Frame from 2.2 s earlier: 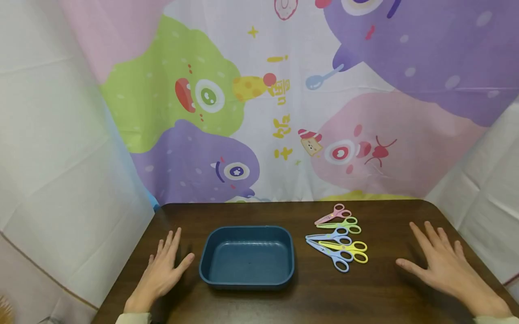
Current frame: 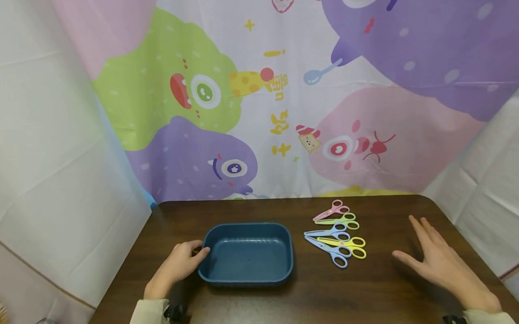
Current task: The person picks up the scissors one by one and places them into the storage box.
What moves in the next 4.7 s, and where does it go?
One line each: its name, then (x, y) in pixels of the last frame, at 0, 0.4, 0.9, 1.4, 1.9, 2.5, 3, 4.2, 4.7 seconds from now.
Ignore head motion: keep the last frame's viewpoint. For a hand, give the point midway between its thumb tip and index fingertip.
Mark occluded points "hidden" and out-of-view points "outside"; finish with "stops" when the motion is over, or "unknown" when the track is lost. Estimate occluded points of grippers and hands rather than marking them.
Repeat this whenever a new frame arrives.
right hand: (393, 229) (393, 229) (390, 230) (382, 232) (375, 234) (368, 237) (365, 239) (355, 238) (353, 240)

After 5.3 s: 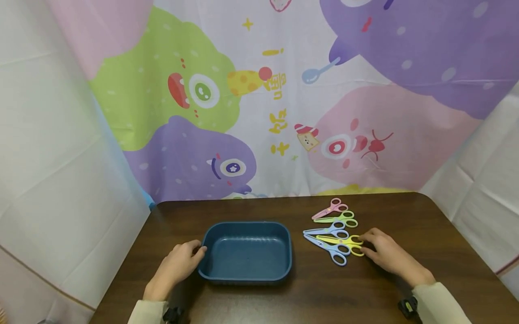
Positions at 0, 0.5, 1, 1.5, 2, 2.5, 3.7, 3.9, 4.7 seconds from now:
yellow scissors: (341, 242) (341, 242) (342, 243) (342, 244) (342, 245) (342, 240) (335, 240) (333, 240) (330, 236)
right hand: (351, 240) (347, 240) (347, 242) (346, 244) (346, 243) (346, 239) (337, 238) (336, 237) (334, 233)

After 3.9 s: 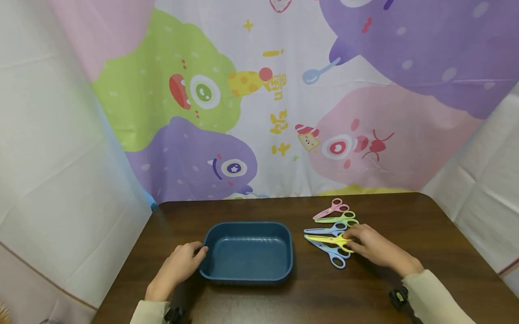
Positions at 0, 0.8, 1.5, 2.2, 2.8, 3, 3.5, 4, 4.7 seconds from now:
yellow scissors: (334, 240) (331, 236) (326, 232) (322, 227) (316, 226) (313, 226) (308, 226) (305, 227) (299, 227)
right hand: (337, 237) (335, 233) (332, 230) (328, 225) (323, 225) (321, 224) (317, 223) (314, 224) (308, 223)

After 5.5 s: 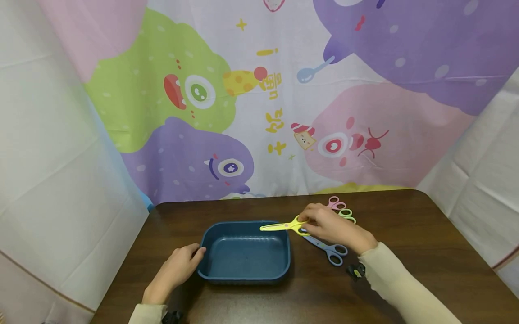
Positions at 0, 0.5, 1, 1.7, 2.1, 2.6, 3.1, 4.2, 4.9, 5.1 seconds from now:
yellow scissors: (287, 226) (282, 228) (277, 227) (268, 226) (261, 228) (252, 229) (248, 231) (238, 232) (233, 247) (237, 252)
right hand: (296, 222) (291, 224) (286, 223) (277, 220) (270, 220) (262, 222) (257, 223) (246, 222) (238, 232) (238, 233)

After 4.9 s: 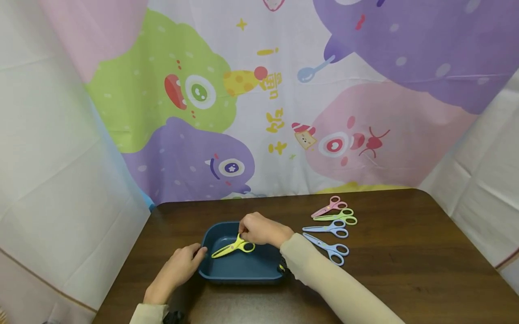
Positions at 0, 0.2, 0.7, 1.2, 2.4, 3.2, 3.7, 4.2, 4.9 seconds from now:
right hand: (239, 231) (239, 232) (242, 232) (247, 231) (293, 211) (322, 214) (336, 217) (347, 218) (346, 228)

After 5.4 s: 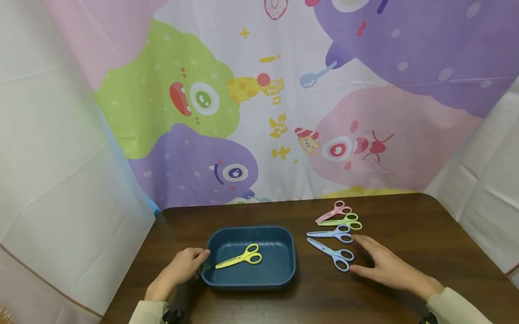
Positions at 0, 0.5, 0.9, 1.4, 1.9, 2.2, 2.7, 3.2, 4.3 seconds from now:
light blue scissors: (332, 254) (332, 254) (332, 253) (332, 254) (332, 255) (334, 256) (333, 253) (332, 245) (322, 242)
right hand: (343, 245) (336, 254) (334, 253) (334, 254) (335, 255) (337, 254) (337, 250) (338, 245) (327, 242)

